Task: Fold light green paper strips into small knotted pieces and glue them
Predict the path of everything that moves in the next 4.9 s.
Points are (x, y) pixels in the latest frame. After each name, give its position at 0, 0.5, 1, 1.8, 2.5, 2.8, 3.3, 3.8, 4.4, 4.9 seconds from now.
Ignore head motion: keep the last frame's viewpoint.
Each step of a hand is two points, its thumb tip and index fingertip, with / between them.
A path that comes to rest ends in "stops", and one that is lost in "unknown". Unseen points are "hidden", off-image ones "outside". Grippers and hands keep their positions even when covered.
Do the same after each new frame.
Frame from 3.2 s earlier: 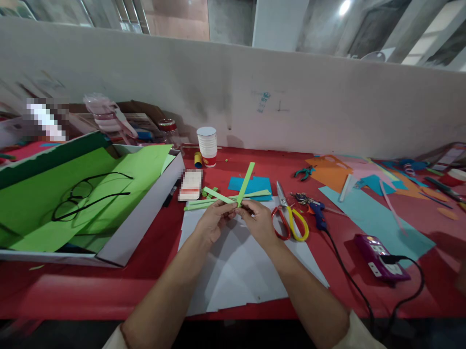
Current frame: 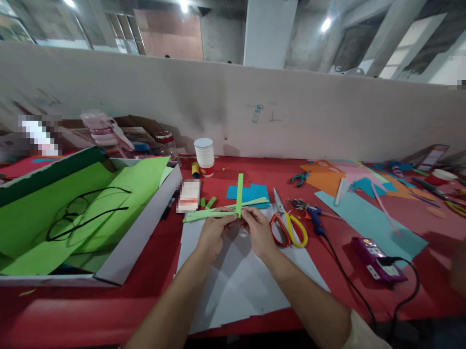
right hand: (242, 210)/(241, 213) (234, 220)/(234, 214) (236, 219)/(235, 214) (238, 215)/(235, 210) (242, 212)/(240, 212) (240, 213)/(238, 213) (240, 213)/(239, 214) (236, 217)/(237, 215) (235, 218)/(231, 215) (240, 211)/(238, 216)

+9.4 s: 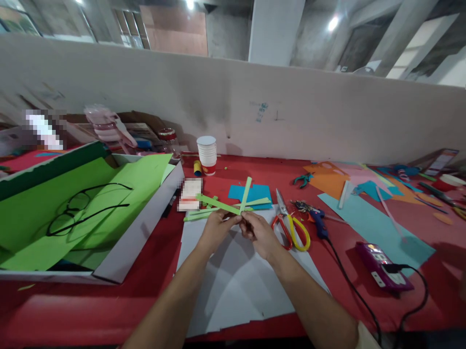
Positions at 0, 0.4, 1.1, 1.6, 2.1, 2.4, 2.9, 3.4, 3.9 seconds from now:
left hand: (243, 217)/(245, 218) (242, 216)/(244, 217) (243, 222)/(241, 208) (242, 219)/(241, 212) (239, 214)/(239, 206) (243, 215)/(241, 211) (239, 223)/(239, 218) (239, 222)/(235, 217) (235, 215)/(231, 211)
right hand: (242, 213)/(243, 223) (241, 213)/(242, 220) (241, 216)/(242, 220) (242, 214)/(243, 218) (243, 214)/(245, 216) (244, 213)/(245, 216) (236, 223)/(238, 220) (236, 225)/(235, 220) (239, 220)/(239, 212)

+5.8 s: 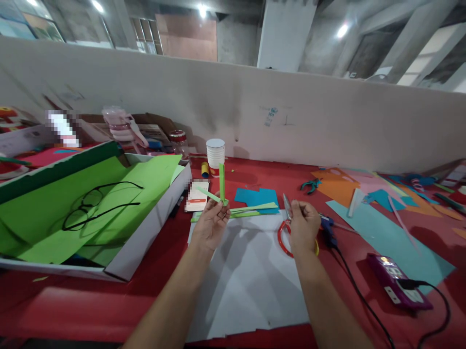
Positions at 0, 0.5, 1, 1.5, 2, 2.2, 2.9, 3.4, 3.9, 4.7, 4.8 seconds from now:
light green paper strip: (223, 201) (246, 214) (238, 215) (246, 215) (247, 214) (249, 212) (271, 204) (250, 213) (245, 217) (248, 214) (249, 215)
left hand: (224, 203)/(217, 200) (249, 215)/(246, 201) (243, 219)/(240, 196) (246, 216)/(240, 212) (247, 218)/(246, 212) (246, 215)/(244, 214) (233, 214)/(230, 208) (250, 217)/(249, 217) (245, 216)/(241, 216) stops
right hand: (289, 201)/(290, 197) (248, 217)/(247, 209) (290, 200)/(292, 201) (243, 222)/(243, 213) (246, 218)/(242, 215) (250, 216)/(244, 215) (271, 205)/(271, 205) (251, 215)/(251, 219) (246, 223)/(243, 216) (249, 219)/(247, 214) (250, 218)/(248, 216)

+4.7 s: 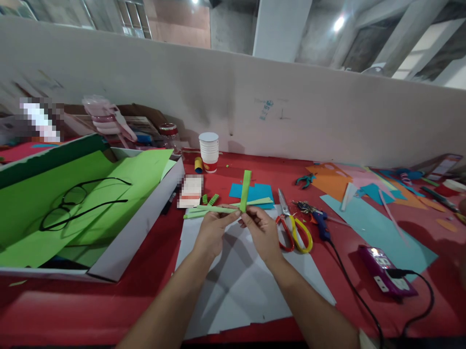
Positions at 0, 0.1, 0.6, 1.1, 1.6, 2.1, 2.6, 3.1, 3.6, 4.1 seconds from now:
right hand: (243, 215)/(241, 210) (245, 214)/(243, 212) (247, 211)/(246, 210) (243, 215)/(243, 213) (241, 217)/(236, 216) (242, 214)/(239, 215) (242, 217)/(240, 216) (237, 222)/(237, 213) (239, 220)/(237, 214) (247, 211)/(243, 213)

